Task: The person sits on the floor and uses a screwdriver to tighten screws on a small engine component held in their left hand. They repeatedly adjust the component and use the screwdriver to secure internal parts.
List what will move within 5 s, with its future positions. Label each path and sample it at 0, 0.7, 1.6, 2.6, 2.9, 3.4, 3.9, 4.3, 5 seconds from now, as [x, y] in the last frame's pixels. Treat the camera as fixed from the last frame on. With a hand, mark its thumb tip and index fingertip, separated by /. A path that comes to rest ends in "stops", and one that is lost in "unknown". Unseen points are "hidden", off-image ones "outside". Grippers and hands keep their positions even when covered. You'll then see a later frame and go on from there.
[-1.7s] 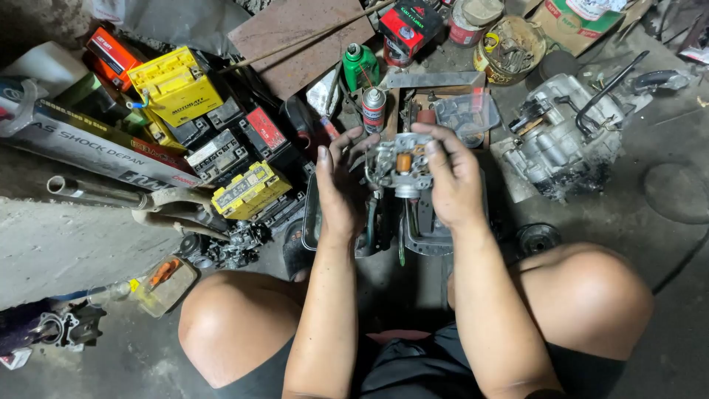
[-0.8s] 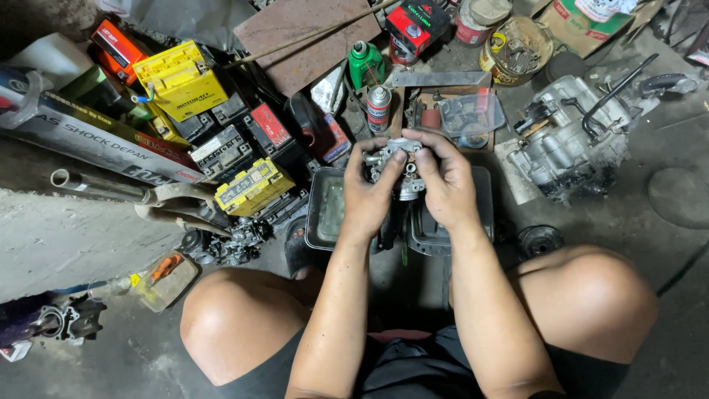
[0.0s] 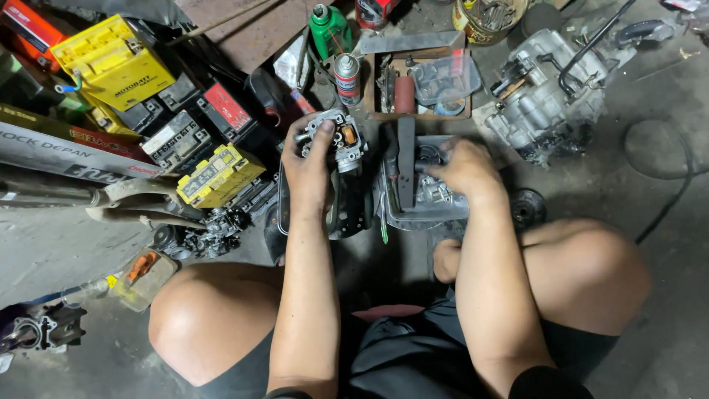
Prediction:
silver carburetor body: [335, 141] [352, 146] [351, 144] [352, 144] stops
black and red screwdriver: [390, 153] [390, 153] [390, 153] [390, 153] [428, 154] [423, 159] [429, 153] [410, 152] [399, 170]
flat dark gray bar: [407, 161] [407, 161] [407, 158] [420, 151] [406, 172] stops
left hand: [331, 122]/[318, 114] [352, 130]/[339, 115] [346, 125]/[335, 115] [348, 125]/[336, 117] [351, 125]/[338, 118] stops
right hand: [431, 172]/[442, 154] [440, 156]/[440, 152] [398, 170]/[415, 154] [420, 158]/[425, 151] [402, 173]/[404, 165] [420, 152]/[437, 132] [426, 135]/[440, 114] [404, 147]/[413, 128] [431, 137]/[447, 140]

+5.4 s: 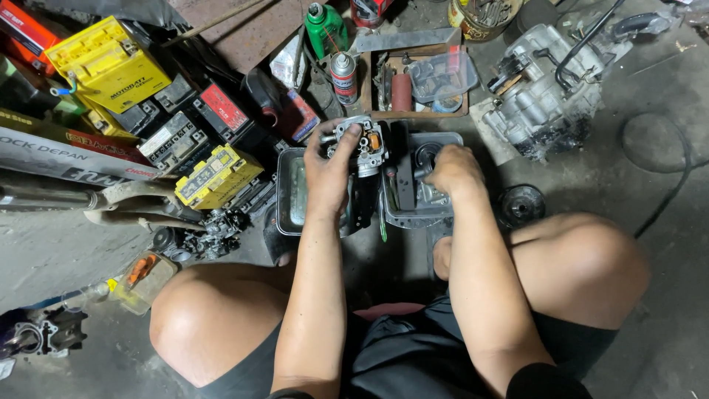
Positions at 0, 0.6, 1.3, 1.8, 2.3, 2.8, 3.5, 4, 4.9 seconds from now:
silver carburetor body: [357, 145] [365, 147] [372, 145] [366, 145] [366, 144] [371, 146] [418, 164] [396, 158] [376, 148]
silver carburetor float bowl: [434, 192] [434, 192] [434, 192] [434, 192] [434, 192] [434, 192] [435, 196] [429, 193] [439, 150]
carburetor slide with round black diaphragm: [427, 157] [427, 157] [427, 166] [439, 150] [438, 177] [437, 161] hidden hidden [424, 173]
left hand: [356, 124]/[341, 119] [364, 128]/[350, 123] [373, 125]/[359, 121] [365, 124]/[352, 122] [365, 124]/[352, 124] [370, 126]/[357, 125] [426, 147]/[411, 138] [399, 137]/[386, 130] [375, 128]/[361, 126]
right hand: [427, 177]/[435, 164] [441, 186]/[444, 180] [450, 157]/[449, 160] [459, 145]/[459, 143] [457, 168]/[456, 166] [453, 154]/[459, 152] [445, 188]/[450, 186] [436, 194]/[441, 186] [436, 159]/[445, 143]

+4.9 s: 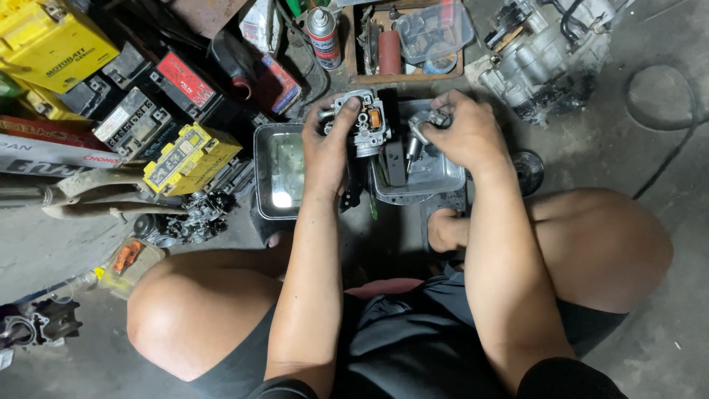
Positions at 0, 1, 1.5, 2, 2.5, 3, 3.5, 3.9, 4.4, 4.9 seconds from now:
silver carburetor body: [359, 122] [342, 116] [339, 117] [338, 116] [342, 117] [345, 120] [341, 118] [333, 113] stops
black and red screwdriver: hidden hidden hidden [390, 122] [385, 137] stops
flat dark gray bar: [393, 144] [391, 138] [389, 134] [405, 129] [422, 125] [428, 125] [423, 122] [450, 88] [426, 91] [390, 104]
green-handled pliers: hidden hidden hidden [400, 144] [409, 141] [414, 139] [409, 136] [424, 115] [424, 124] [395, 128]
silver carburetor float bowl: [430, 122] [423, 166] stops
left hand: [355, 98]/[341, 96] [333, 96]/[322, 96] [334, 95]/[321, 96] [329, 95]/[319, 97] [334, 94]/[326, 94] [335, 100]/[327, 88] [331, 98]/[321, 89] [323, 95]/[317, 88] stops
right hand: [427, 130]/[437, 111] [385, 148]/[405, 113] [373, 156]/[404, 121] [401, 137]/[417, 122] [416, 138]/[442, 116] [418, 137]/[445, 114] [412, 138]/[438, 113] [428, 120]/[453, 94] [419, 131]/[415, 125] [380, 136]/[392, 129]

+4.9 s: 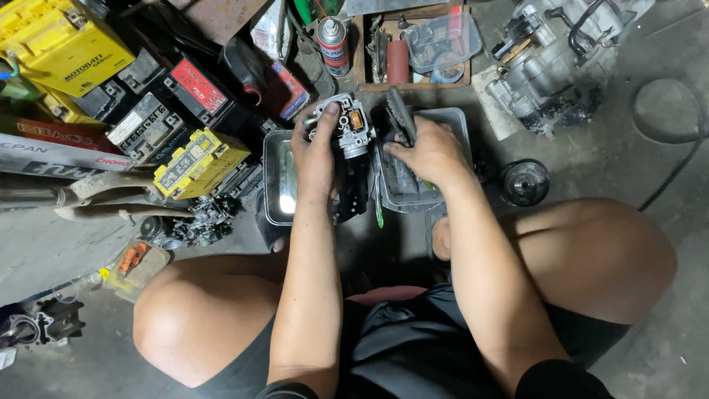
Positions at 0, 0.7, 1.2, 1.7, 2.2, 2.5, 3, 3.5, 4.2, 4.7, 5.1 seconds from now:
silver carburetor body: [341, 124] [339, 125] [303, 120] [286, 119] [290, 119] [296, 119] [304, 119] [316, 120] [366, 129] [390, 136] [369, 131]
black and red screwdriver: [390, 150] [416, 117] [365, 127] [344, 165] [361, 206] stops
flat dark gray bar: [403, 120] [442, 118] [386, 121] [346, 139] [352, 140] [351, 138] [402, 112] [407, 119] [403, 165] stops
green-handled pliers: [402, 139] [427, 131] [381, 143] [354, 174] [352, 168] [356, 169] [389, 146] [393, 135] hidden hidden hidden
carburetor slide with round black diaphragm: hidden hidden hidden [427, 146] [427, 146] [427, 146] [427, 146] [427, 146] [427, 146] [455, 128] [423, 140]
left hand: [329, 106]/[322, 102] [328, 108]/[322, 105] [287, 99]/[284, 99] [266, 104]/[267, 106] [270, 104]/[272, 108] [279, 101]/[280, 105] [286, 104]/[286, 108] [298, 101]/[296, 104] [366, 107]/[348, 103] [389, 113]/[375, 106] [357, 114]/[347, 111]
right hand: [388, 146]/[400, 139] [400, 133]/[418, 131] [358, 149]/[388, 146] [333, 166]/[360, 166] [336, 165]/[358, 168] [342, 161]/[363, 163] [377, 127]/[389, 140] [383, 144]/[410, 149] [449, 144]/[466, 138] [451, 138]/[458, 121] [417, 154]/[425, 137]

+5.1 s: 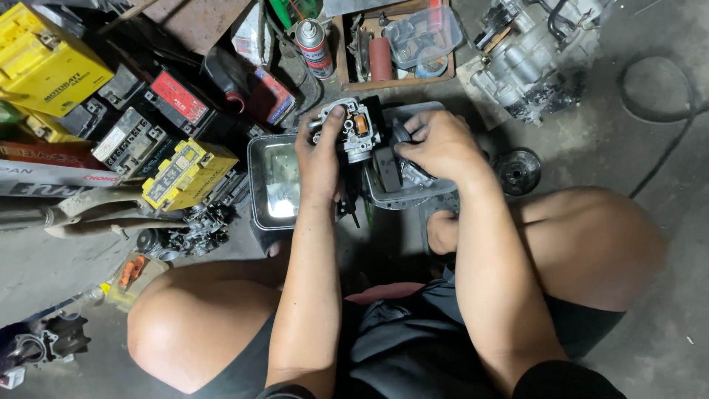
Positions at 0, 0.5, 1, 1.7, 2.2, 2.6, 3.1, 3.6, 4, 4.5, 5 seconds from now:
silver carburetor body: [348, 130] [345, 129] [348, 130] [346, 131] [350, 134] [347, 134] [342, 135] [342, 136] [338, 138] [336, 141] [317, 143]
carburetor slide with round black diaphragm: [403, 135] [389, 180] [393, 191] stops
tiny metal screw: hidden hidden hidden hidden [397, 101] [385, 98] [359, 113] [352, 123] [348, 127] [347, 128] [329, 128]
left hand: [333, 113]/[326, 111] [334, 108]/[326, 106] [340, 107]/[328, 104] [340, 109]/[330, 103] [346, 117]/[335, 102] [346, 120]/[332, 102] [340, 118]/[324, 106] [344, 120]/[325, 106] [342, 125]/[323, 104] [335, 128]/[317, 104] [318, 127]/[295, 110]
right hand: [399, 149]/[407, 132] [390, 170]/[390, 165] [426, 156]/[419, 140] [428, 137]/[427, 140] [398, 100]/[380, 93] [389, 94]/[370, 94] [365, 106]/[356, 105] [355, 119]/[353, 115] [350, 128]/[349, 114] [346, 132]/[354, 121] [329, 127]/[332, 118]

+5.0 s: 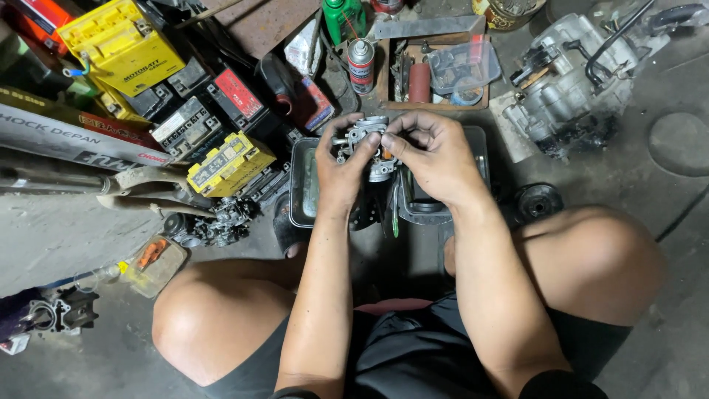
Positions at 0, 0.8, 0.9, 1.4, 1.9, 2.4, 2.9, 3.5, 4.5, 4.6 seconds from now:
silver carburetor body: [370, 149] [332, 150] [332, 149] [333, 150] [334, 150] [336, 150] [360, 155] stops
black and red screwdriver: [381, 211] [381, 211] [381, 211] [373, 202] [373, 202] [378, 153] [429, 72] [416, 78] [432, 88] [423, 96]
left hand: [375, 134]/[354, 117] [332, 131]/[313, 124] [331, 131]/[313, 124] [330, 130]/[314, 123] [330, 131]/[317, 125] [332, 129]/[319, 125] [362, 139]/[348, 131] [365, 139]/[350, 134] [357, 134]/[344, 128] [363, 136]/[352, 125]
right hand: [384, 136]/[387, 127] [377, 176]/[386, 158] [381, 178]/[386, 172] [384, 173]/[385, 174] [378, 182]/[382, 179] [382, 168]/[402, 151] [443, 77]/[511, 28] [420, 95]/[491, 45] [452, 79]/[457, 67] [442, 82]/[439, 75]

